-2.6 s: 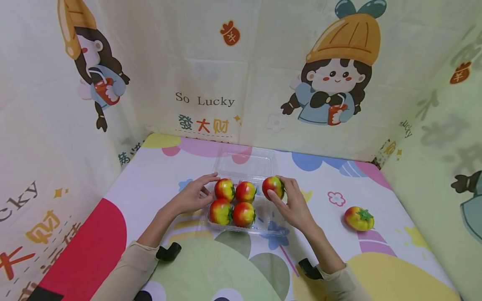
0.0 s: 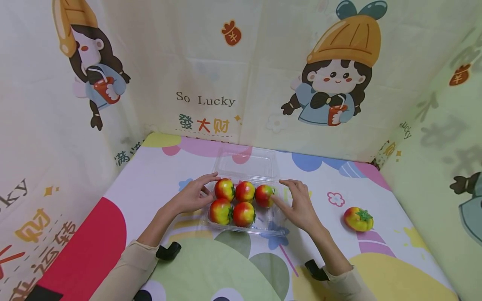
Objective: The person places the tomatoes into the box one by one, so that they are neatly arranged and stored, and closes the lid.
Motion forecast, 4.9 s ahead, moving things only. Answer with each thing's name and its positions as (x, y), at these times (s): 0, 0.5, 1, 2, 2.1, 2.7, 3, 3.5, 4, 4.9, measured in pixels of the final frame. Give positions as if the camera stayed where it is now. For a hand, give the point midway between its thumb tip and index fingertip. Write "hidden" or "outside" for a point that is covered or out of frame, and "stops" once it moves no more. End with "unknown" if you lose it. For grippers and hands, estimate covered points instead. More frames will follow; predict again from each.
right hand: (277, 192) (293, 192) (309, 191) (333, 196) (334, 196) (346, 199) (350, 203) (353, 209) (357, 216) (361, 217)

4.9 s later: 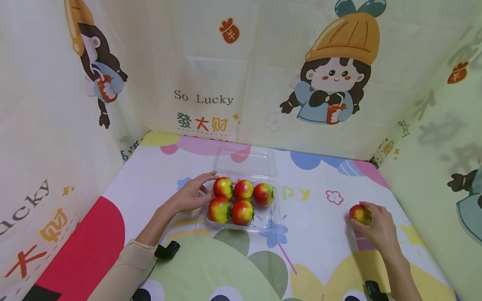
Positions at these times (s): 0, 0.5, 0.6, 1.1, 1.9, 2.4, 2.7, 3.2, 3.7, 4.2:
red and yellow tomato: (360, 215) (352, 208) (352, 207) (341, 202) (324, 198) (315, 198) (311, 198) (305, 198) (299, 198) (290, 198)
right hand: (359, 215) (353, 208) (352, 207) (341, 201) (323, 198) (314, 198) (310, 198) (304, 198) (298, 198) (289, 199)

